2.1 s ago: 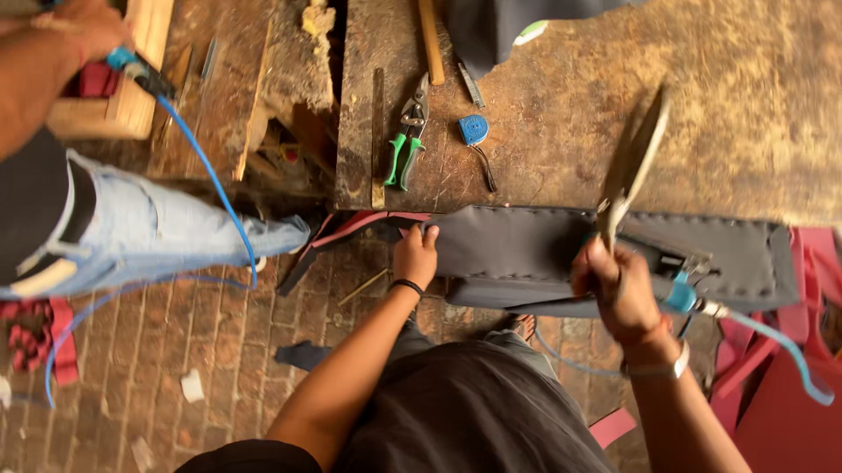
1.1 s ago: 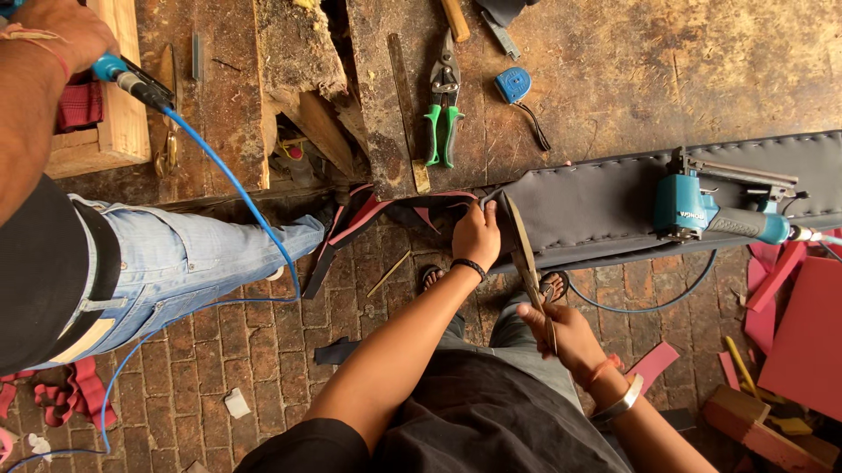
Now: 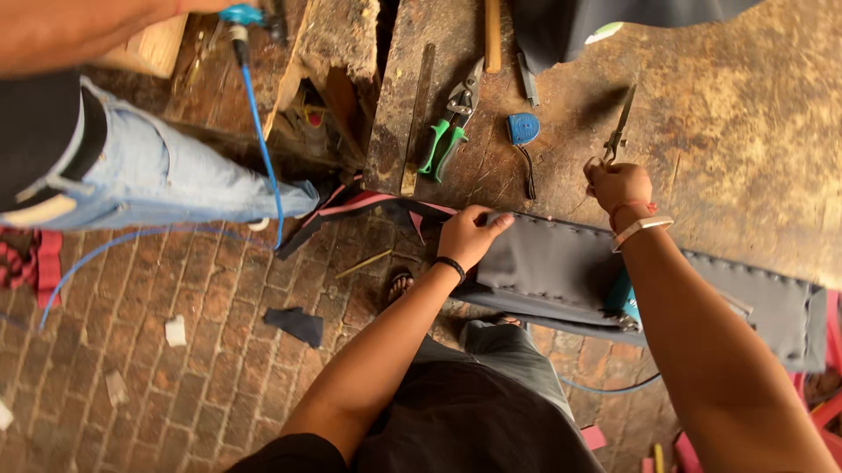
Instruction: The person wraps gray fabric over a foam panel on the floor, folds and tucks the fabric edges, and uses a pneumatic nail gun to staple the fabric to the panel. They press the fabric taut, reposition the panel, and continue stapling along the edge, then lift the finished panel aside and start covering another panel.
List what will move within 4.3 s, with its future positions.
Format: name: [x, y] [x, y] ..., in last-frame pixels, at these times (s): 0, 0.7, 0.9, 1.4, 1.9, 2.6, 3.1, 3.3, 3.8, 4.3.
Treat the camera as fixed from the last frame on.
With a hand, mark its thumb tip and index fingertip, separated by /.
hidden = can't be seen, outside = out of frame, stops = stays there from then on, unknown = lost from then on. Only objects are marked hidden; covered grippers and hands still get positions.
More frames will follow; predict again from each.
large metal scissors: [616, 142] [580, 107] stops
teal pneumatic staple gun: [631, 300] [660, 271] [632, 218] [483, 196] [499, 193] [505, 215] [499, 235] [497, 241] [505, 185] [489, 207]
left hand: [503, 219]/[484, 213] [498, 214]/[498, 221] [513, 215]/[513, 232] [527, 216]/[531, 218] [500, 223]/[495, 230] [524, 266]/[522, 276] [531, 272]/[528, 268] [528, 273]/[528, 269] [504, 248]/[511, 248] [476, 247]/[482, 244]
right hand: [582, 158]/[589, 175] [650, 304]/[674, 260] [613, 234]/[625, 214] [501, 203]/[503, 199] [517, 200]/[522, 196] [526, 219]/[531, 209] [516, 241]/[519, 228] [515, 245]/[518, 237] [525, 193]/[530, 185] [515, 208]/[522, 206]

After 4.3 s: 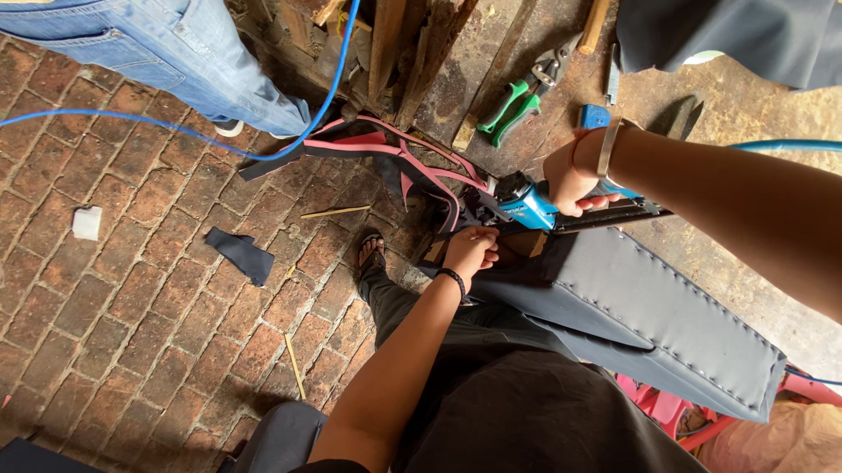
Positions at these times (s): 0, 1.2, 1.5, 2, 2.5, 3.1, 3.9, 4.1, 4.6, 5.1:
teal pneumatic staple gun: [563, 202] [563, 199] [564, 206] [720, 324] [795, 342] [797, 328] stops
gray upholstered armrest panel: [645, 318] [645, 318] [645, 318] [664, 348] [657, 339] [657, 328] [675, 337] [662, 332] stops
left hand: [491, 236]/[497, 234] [487, 232]/[493, 230] [494, 233]/[499, 230] [582, 336]/[599, 288] [671, 347]/[677, 299] [642, 364]/[641, 351] [659, 381]/[669, 363] [653, 380]/[656, 370] [663, 383]/[667, 373] [670, 380]/[659, 378]
right hand: [586, 211]/[598, 211] [580, 214]/[591, 212] [574, 221]/[585, 219] [694, 357]/[725, 326] [761, 355]/[797, 325] [745, 347]/[757, 341] [715, 373]/[716, 369] [713, 373]/[715, 370] [741, 348]/[765, 343] [748, 323]/[771, 313]

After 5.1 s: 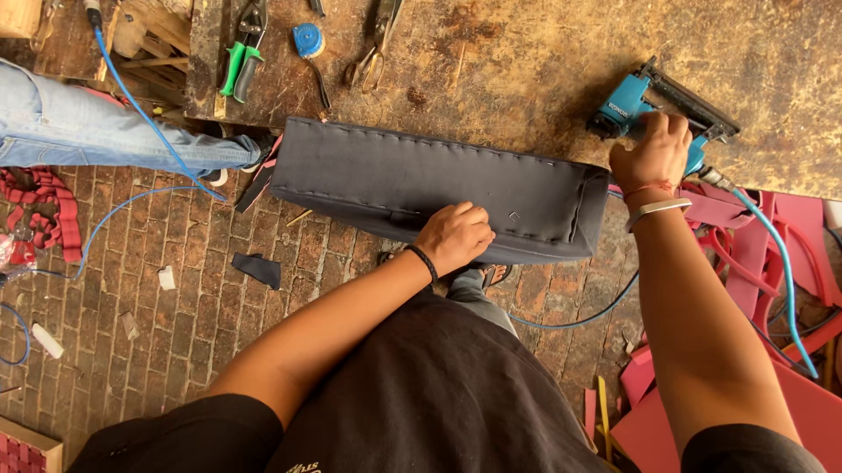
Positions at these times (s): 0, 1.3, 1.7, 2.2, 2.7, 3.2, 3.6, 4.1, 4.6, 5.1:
teal pneumatic staple gun: [654, 116] [616, 120] [616, 120] [616, 120] [646, 102] [640, 152] [328, 237] [337, 238] [489, 302] [495, 308]
gray upholstered armrest panel: [441, 187] [413, 187] [393, 202] [408, 204] [416, 176] [397, 183] [387, 195] [381, 197] [416, 203] [433, 200]
left hand: [492, 237]/[482, 239] [350, 204]/[344, 194] [346, 229]/[339, 215] [357, 213]/[353, 207] [351, 205]/[343, 202] [354, 214]/[346, 204] [368, 227]/[359, 214] [370, 228]/[362, 201] [422, 245]/[457, 226] [449, 255]/[483, 237]
right hand: [621, 143]/[642, 118] [429, 205]/[446, 167] [421, 210]/[440, 172] [448, 214]/[461, 180] [614, 137]/[665, 76] [612, 156]/[640, 148] [357, 239]/[364, 253] [363, 229]/[368, 245] [497, 284]/[499, 298] [495, 295]/[494, 304]

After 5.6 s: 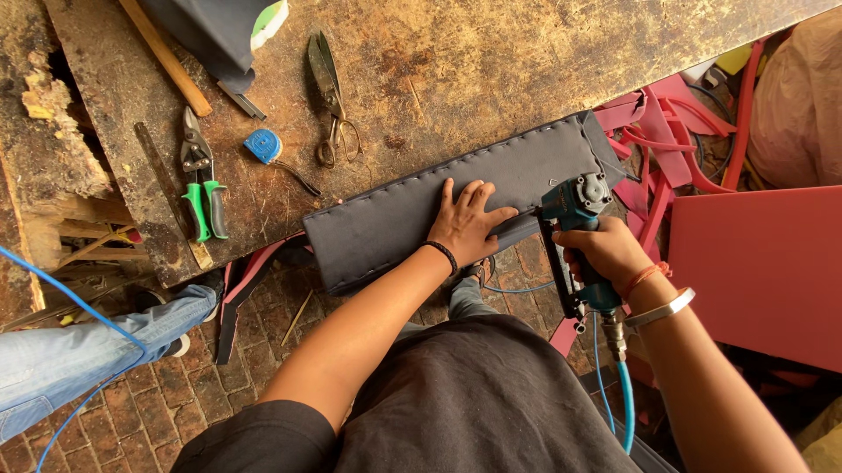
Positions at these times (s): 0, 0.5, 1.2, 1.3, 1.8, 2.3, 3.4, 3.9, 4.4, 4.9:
teal pneumatic staple gun: [579, 239] [563, 221] [625, 211] [642, 190] [597, 48] [592, 44] hidden hidden hidden hidden
gray upholstered armrest panel: [458, 200] [463, 203] [451, 210] [456, 208] [438, 201] [426, 206] [351, 352] [325, 363] [299, 399] [275, 426]
left hand: [492, 238]/[512, 210] [492, 236]/[508, 214] [505, 237]/[499, 187] [507, 232]/[501, 184] [518, 164]/[486, 134] [530, 182]/[489, 140] [470, 315]/[408, 308] [370, 348]/[341, 355] [344, 432]/[323, 425] outside/[298, 451]
right hand: [558, 237]/[560, 241] [545, 224]/[553, 233] [611, 215]/[611, 217] [622, 194]/[625, 189] [585, 80]/[573, 40] [539, 141]/[526, 125] [401, 294]/[374, 266] [338, 339]/[308, 332] [317, 376]/[274, 362] [269, 356]/[275, 366]

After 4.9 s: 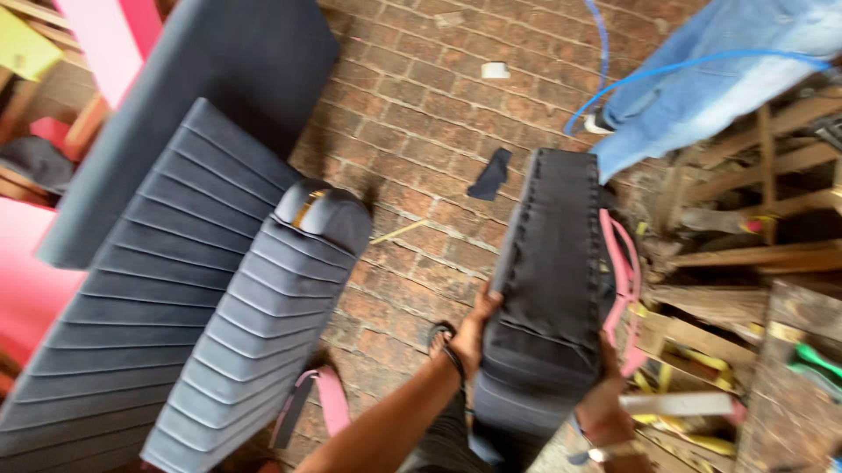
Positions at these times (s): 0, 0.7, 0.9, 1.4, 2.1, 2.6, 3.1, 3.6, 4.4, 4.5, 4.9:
gray upholstered armrest panel: [542, 289] [452, 153] [422, 136] [429, 124] [413, 94] [408, 73] [365, 58] [338, 51] [332, 67] stops
left hand: [499, 295]/[502, 281] [415, 161]/[412, 138] [394, 91]/[380, 74] [425, 122]/[393, 115] [416, 93]/[378, 124] [399, 176]/[411, 190] [304, 129]/[308, 157] [306, 91]/[272, 96] [384, 159]/[381, 169] [379, 187]/[378, 197] [331, 264]/[333, 270]
right hand: [604, 337]/[581, 319] [510, 123]/[473, 125] [442, 62]/[420, 60] outside outside [352, 55]/[352, 54] [314, 15]/[304, 12] [318, 14]/outside [329, 51]/[310, 29] [332, 86]/[320, 76] [299, 205]/[290, 205]

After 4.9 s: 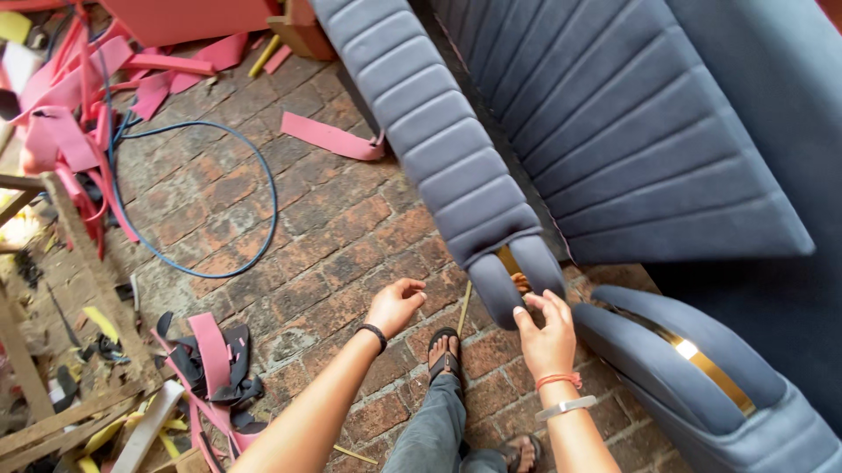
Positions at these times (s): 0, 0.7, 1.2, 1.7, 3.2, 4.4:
gray upholstered armrest panel: [434, 145] [419, 127] [399, 101] [390, 95] [465, 398] [273, 403]
left hand: [424, 296]/[422, 287] [431, 226]/[421, 216] [343, 10]/[311, 12] [322, 3]/[342, 5] [540, 166]/[542, 151] outside
right hand: [519, 312]/[530, 299] [481, 203]/[492, 185] [407, 119]/[454, 81] [390, 36]/[421, 38] outside outside

